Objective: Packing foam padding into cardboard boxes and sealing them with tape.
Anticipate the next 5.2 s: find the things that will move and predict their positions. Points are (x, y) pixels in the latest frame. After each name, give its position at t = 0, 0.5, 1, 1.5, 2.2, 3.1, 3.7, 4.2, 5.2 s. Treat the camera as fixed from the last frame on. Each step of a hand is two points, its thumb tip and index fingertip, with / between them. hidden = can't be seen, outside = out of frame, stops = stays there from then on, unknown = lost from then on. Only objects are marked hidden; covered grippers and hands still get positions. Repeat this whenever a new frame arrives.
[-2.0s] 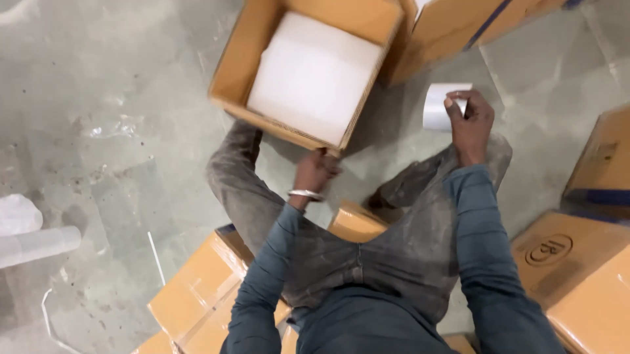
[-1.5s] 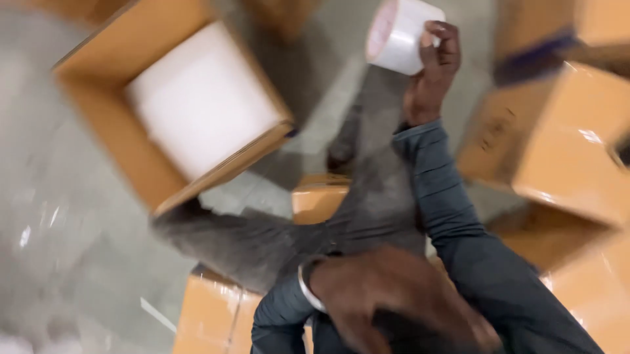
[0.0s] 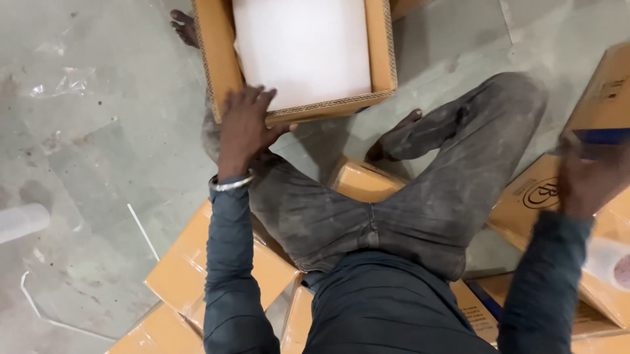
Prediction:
cardboard box with white foam inside: (297, 49) (307, 57) (311, 53) (307, 60) (310, 102) (315, 104) (315, 97) (303, 93) (308, 96)
left hand: (295, 123)/(273, 86) (313, 131)/(294, 126) (317, 135)/(295, 135) (319, 129)/(289, 139) (301, 95)/(265, 77) (300, 108)/(267, 94) (271, 87)/(255, 68) (272, 86)/(255, 65) (279, 88)/(262, 66)
right hand: (563, 147)/(616, 134) (337, 116)/(337, 105) (312, 87)/(287, 25) (312, 94)/(278, 46) (306, 84)/(279, 69) (258, 25)/(274, 26) (281, 80)/(269, 54) (281, 32)/(293, 47) (352, 74)/(347, 81)

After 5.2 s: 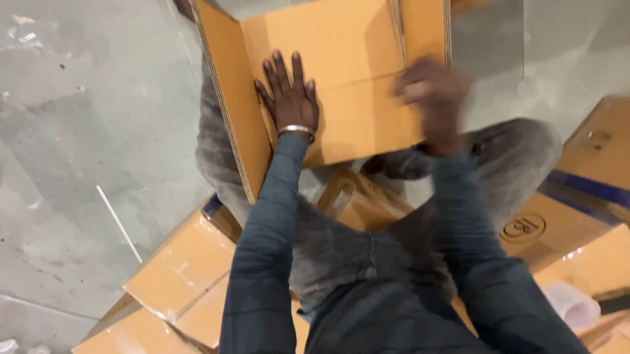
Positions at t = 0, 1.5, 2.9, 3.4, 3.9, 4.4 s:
cardboard box with white foam inside: (327, 87) (330, 79) (337, 75) (336, 65) (339, 74) (338, 80)
left hand: (310, 81)/(294, 54) (337, 74)/(277, 50) (345, 53)/(334, 18) (300, 85)/(268, 70) (294, 56)/(275, 29) (288, 60)/(258, 41)
right hand: (422, 94)/(408, 97) (347, 89)/(404, 23) (357, 78)/(391, 5) (361, 56)/outside (358, 94)/(395, 55) (413, 52)/(423, 37)

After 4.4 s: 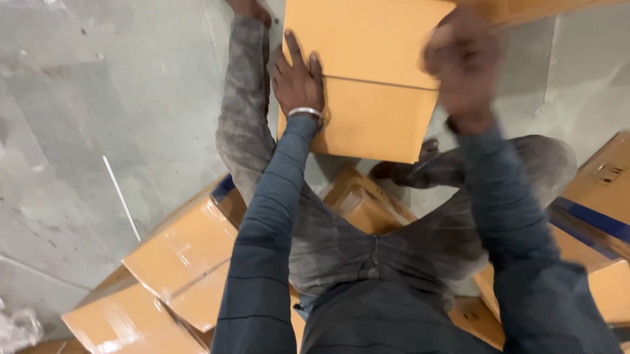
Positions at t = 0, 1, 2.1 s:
cardboard box with white foam inside: (362, 81) (371, 83) (333, 72)
left hand: (314, 54)/(286, 31) (321, 65)/(279, 54) (277, 80)/(248, 81)
right hand: (446, 62)/(459, 47) (367, 44)/(375, 71) (625, 334)/outside

